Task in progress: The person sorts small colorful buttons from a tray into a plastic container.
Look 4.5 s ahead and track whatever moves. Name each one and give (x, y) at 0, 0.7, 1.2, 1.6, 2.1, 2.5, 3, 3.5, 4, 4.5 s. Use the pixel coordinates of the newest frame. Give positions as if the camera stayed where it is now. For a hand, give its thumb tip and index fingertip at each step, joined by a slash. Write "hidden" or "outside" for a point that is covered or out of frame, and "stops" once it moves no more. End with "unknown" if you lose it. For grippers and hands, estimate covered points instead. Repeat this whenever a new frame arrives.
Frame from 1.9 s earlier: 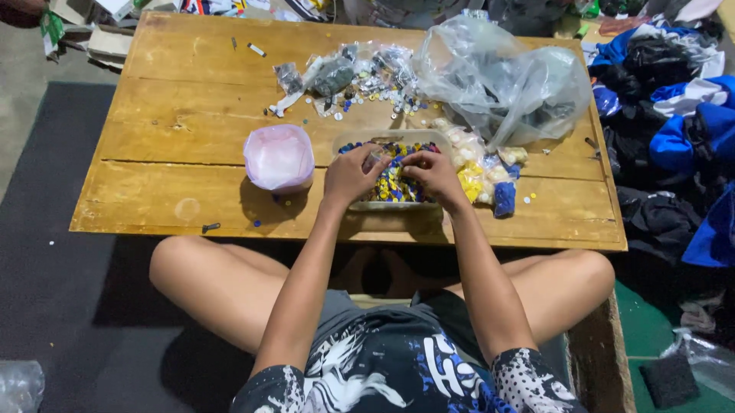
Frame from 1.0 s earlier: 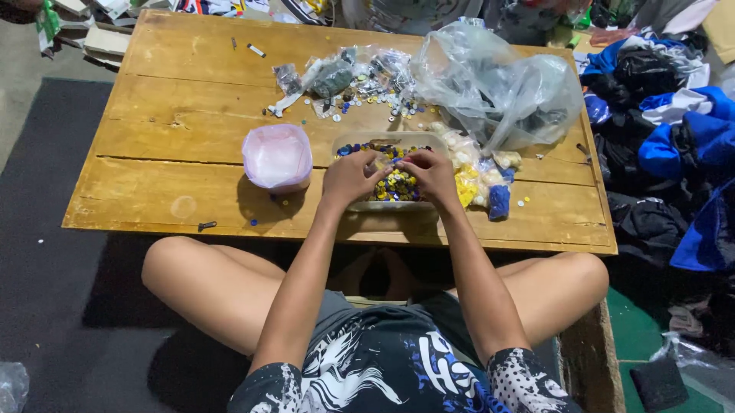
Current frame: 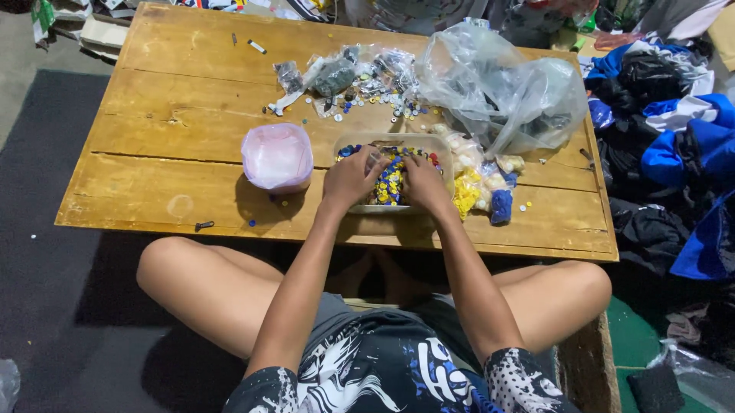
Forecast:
pink button: hidden hidden hidden hidden hidden hidden hidden hidden (421, 169) (409, 154)
left hand: (385, 161)/(376, 155) (383, 163)/(377, 156) (383, 162)/(377, 155) (383, 163)/(375, 157) (385, 163)/(378, 157) (389, 180)/(386, 162) (387, 163)/(379, 152) (391, 173)/(379, 156) (387, 178)/(383, 156) (385, 149)/(375, 151)
right hand: (403, 177)/(404, 163) (419, 169)/(419, 158) (403, 172)/(397, 167) (405, 161)/(398, 150) (407, 157)/(403, 150) (393, 161)/(393, 153) (402, 168)/(398, 164) (402, 164)/(403, 159) (399, 157)/(397, 151) (414, 152)/(411, 148)

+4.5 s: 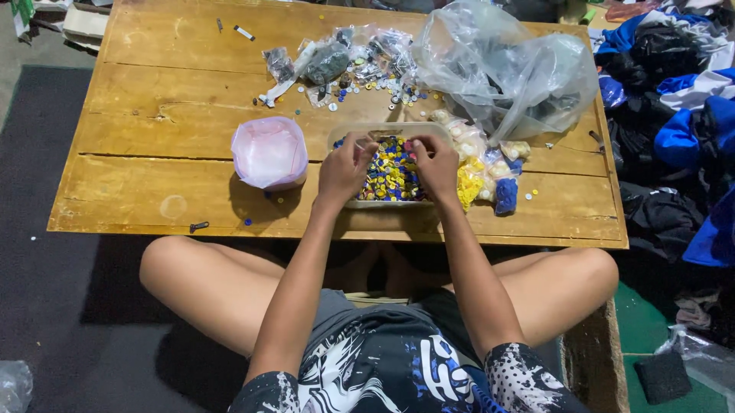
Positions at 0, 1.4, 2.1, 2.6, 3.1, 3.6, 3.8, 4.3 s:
small clear plastic bag: (364, 149) (378, 162) (372, 157) (372, 158) (373, 160) (370, 155) (355, 145) (349, 144)
pink button: (408, 146) (418, 162) hidden hidden hidden hidden hidden hidden
left hand: (381, 143)/(371, 144) (384, 172)/(380, 156) (383, 159)/(373, 154) (381, 163)/(374, 154) (383, 168)/(377, 155) (381, 157)/(376, 150) (369, 137)/(361, 138) (364, 144)/(353, 128)
right hand: (413, 143)/(409, 139) (389, 153)/(387, 143) (415, 165)/(407, 157) (413, 156)/(409, 141) (406, 150)/(399, 136) (391, 146)/(383, 134) (385, 159)/(377, 151) (369, 174)/(367, 168)

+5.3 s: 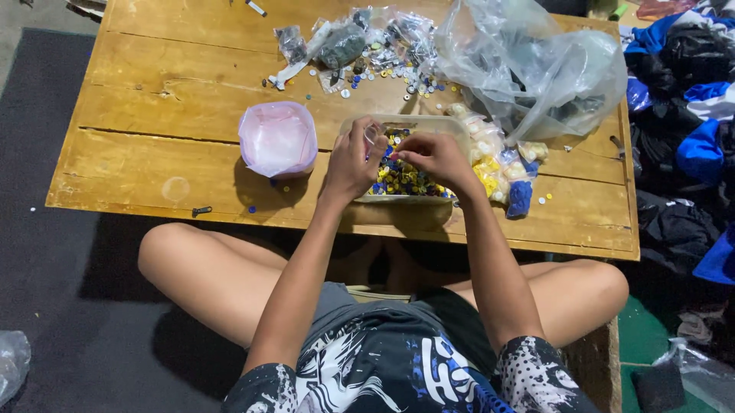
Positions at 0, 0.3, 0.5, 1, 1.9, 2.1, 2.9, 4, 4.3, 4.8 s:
small clear plastic bag: (373, 140) (383, 146) stops
left hand: (387, 137)/(378, 123) (400, 148)/(392, 131) (400, 151)/(395, 134) (404, 149)/(395, 134) (392, 155)/(391, 140) (398, 153)/(391, 141) (402, 146)/(385, 137) (380, 165)/(384, 148) (380, 164)/(388, 147) (395, 168)/(392, 138)
right hand: (398, 158)/(395, 149) (399, 135)/(398, 125) (410, 132)/(403, 126) (450, 173)/(448, 170) (401, 143)/(392, 127) (417, 137)/(407, 121) (448, 177)/(448, 180) (395, 136)/(392, 129) stops

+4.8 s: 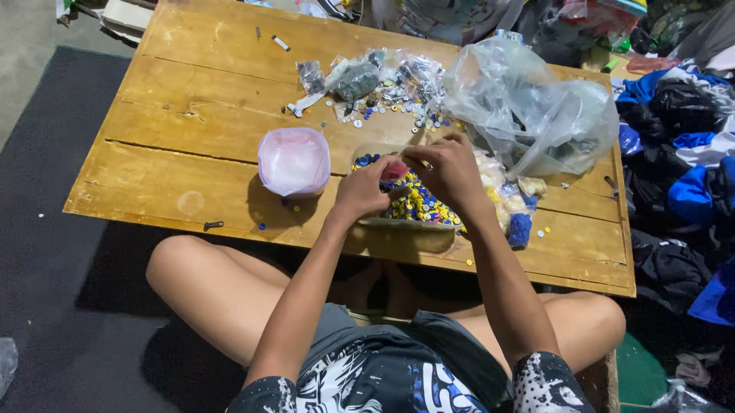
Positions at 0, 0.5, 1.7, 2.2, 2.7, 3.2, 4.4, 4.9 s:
left hand: (405, 192)/(403, 165) (394, 189)/(387, 157) (406, 174)/(394, 160) (406, 173)/(393, 159) (407, 174)/(395, 158) (406, 173)/(394, 159) (397, 185)/(401, 167) (405, 177)/(399, 167)
right hand: (408, 163)/(404, 157) (392, 174)/(382, 166) (441, 204)/(433, 198) (431, 201)/(424, 192) (431, 194)/(422, 183) (421, 198)/(416, 193) (422, 163)/(407, 153) (451, 174)/(445, 165)

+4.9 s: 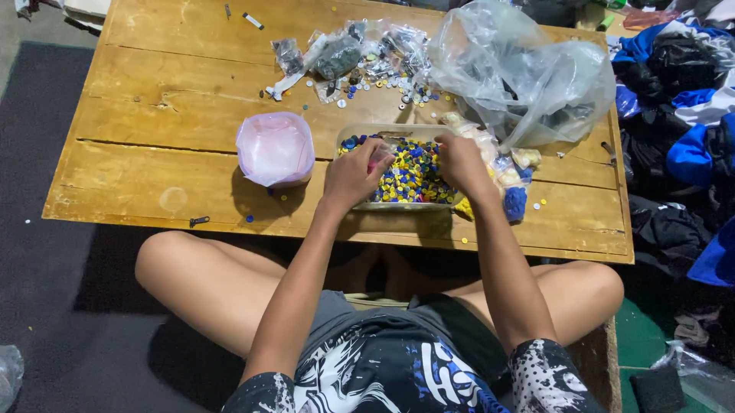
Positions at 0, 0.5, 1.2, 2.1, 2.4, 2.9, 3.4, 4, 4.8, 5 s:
right hand: (440, 151)/(434, 142) (422, 165)/(417, 154) (434, 151)/(428, 145) (420, 153)/(414, 141) (419, 163)/(411, 148) (416, 162)/(408, 158) (420, 170)/(406, 162) (404, 149)/(398, 135) (434, 163)/(431, 161) (435, 153)/(434, 150)

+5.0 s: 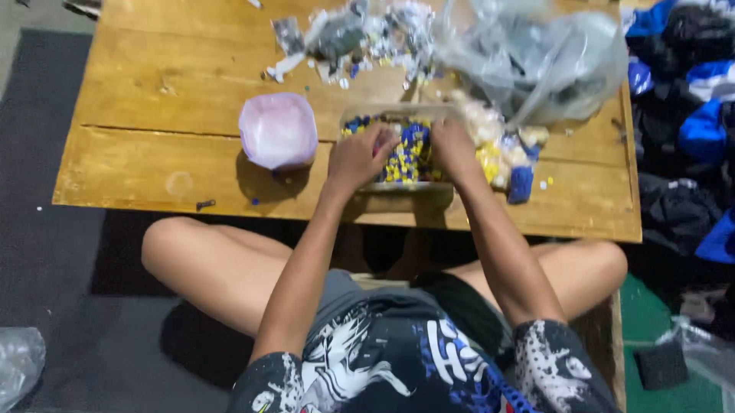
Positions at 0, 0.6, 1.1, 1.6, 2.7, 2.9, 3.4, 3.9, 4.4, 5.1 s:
right hand: (440, 139)/(439, 136) (434, 140)/(434, 135) (425, 146)/(423, 139) (405, 134)/(402, 124) (420, 131)/(413, 121) (407, 132)/(398, 117) (424, 185)/(421, 185) (408, 138)/(403, 122) (411, 135)/(400, 126) (415, 161)/(406, 153)

